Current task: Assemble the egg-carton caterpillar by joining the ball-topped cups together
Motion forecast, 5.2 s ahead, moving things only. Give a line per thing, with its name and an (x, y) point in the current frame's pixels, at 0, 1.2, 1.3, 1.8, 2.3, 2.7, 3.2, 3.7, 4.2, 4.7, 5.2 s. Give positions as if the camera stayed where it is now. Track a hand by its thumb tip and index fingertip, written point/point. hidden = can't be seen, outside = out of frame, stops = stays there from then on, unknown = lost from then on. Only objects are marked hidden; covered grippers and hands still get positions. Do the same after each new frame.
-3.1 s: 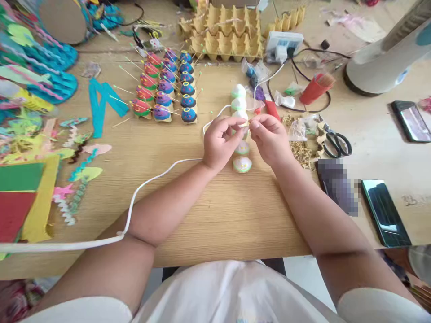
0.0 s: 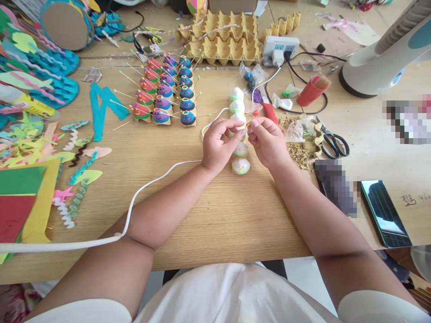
right hand: (253, 118)/(252, 129) (249, 123)/(248, 131) (250, 122)/(248, 132) (249, 121)/(247, 129) (246, 126)/(246, 130) (245, 124)/(248, 130) (246, 124)/(248, 130) (246, 124)/(248, 130) (245, 125)/(250, 130) stops

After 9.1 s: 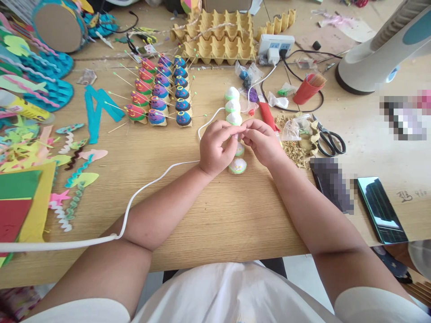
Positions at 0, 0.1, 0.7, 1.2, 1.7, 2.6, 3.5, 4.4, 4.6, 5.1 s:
small yellow clay piece: (239, 129) (239, 128) (238, 127) (246, 122) (247, 122) (246, 122) (246, 123) (244, 123) (241, 123) (241, 120)
left hand: (237, 132)/(244, 128) (237, 131)/(245, 127) (236, 125)/(238, 124) (234, 128)/(236, 127) (233, 131)/(237, 130) (234, 131)/(235, 130) (234, 131)/(234, 131) (229, 126)/(232, 125) (236, 127)/(237, 125) (238, 127)/(239, 121)
right hand: (238, 130)/(242, 131) (238, 129)/(242, 131) (238, 129)/(241, 128) (247, 122)/(248, 122) (245, 118)/(248, 123) (245, 118)/(248, 123) (244, 119)/(248, 123) (243, 118)/(246, 125) (239, 121)/(242, 125) (241, 124)/(239, 117)

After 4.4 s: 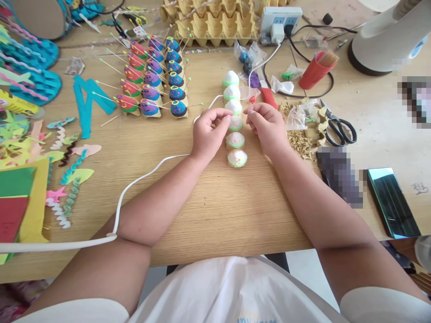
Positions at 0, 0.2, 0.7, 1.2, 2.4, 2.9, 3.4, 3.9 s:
left hand: (228, 115)/(231, 115) (236, 116)/(236, 114) (238, 116)/(239, 109) (239, 113)/(237, 108) (235, 111)/(237, 114) stops
right hand: (243, 106)/(246, 114) (238, 109)/(242, 114) (241, 112)/(238, 104) (243, 105)/(240, 110) (242, 111)/(242, 110) (246, 104)/(251, 115) (249, 102)/(250, 108) (268, 86)/(264, 113)

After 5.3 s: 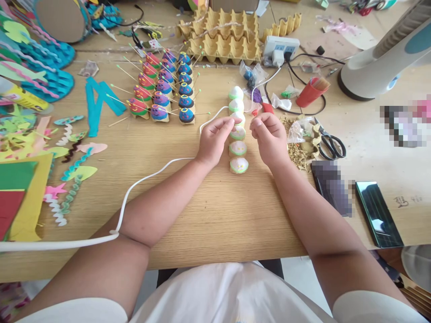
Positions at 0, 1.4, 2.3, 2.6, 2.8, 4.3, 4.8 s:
small yellow clay piece: (257, 121) (250, 124) (248, 126) (247, 127) (246, 128) (245, 152) (244, 151)
left hand: (235, 115)/(239, 122) (251, 130)/(248, 126) (247, 127)/(245, 129) (246, 128)/(244, 129) (246, 127)/(245, 127) (236, 145)/(236, 148) (241, 147)/(240, 150)
right hand: (254, 114)/(253, 128) (255, 114)/(251, 132) (252, 119)/(247, 135) (250, 121)/(248, 138) (249, 123)/(248, 138) (246, 150)/(243, 156) (244, 152)/(240, 156)

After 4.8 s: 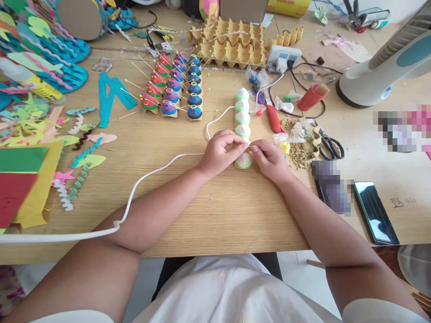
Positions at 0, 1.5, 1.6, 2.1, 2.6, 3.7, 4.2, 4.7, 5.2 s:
left hand: (247, 144)/(246, 147) (241, 146)/(241, 149) (241, 146)/(242, 150) (242, 146)/(242, 149) (241, 146)/(242, 146) (238, 148)/(238, 144) (238, 147)/(238, 145) (238, 147)/(238, 145) (238, 144)/(238, 143)
right hand: (250, 146)/(245, 153) (244, 150)/(246, 151) (245, 150)/(246, 152) (246, 151)/(247, 150) (247, 150)/(248, 151) (247, 151)/(247, 152) (246, 150)/(249, 151) (244, 149)/(249, 151) (251, 147)/(252, 146)

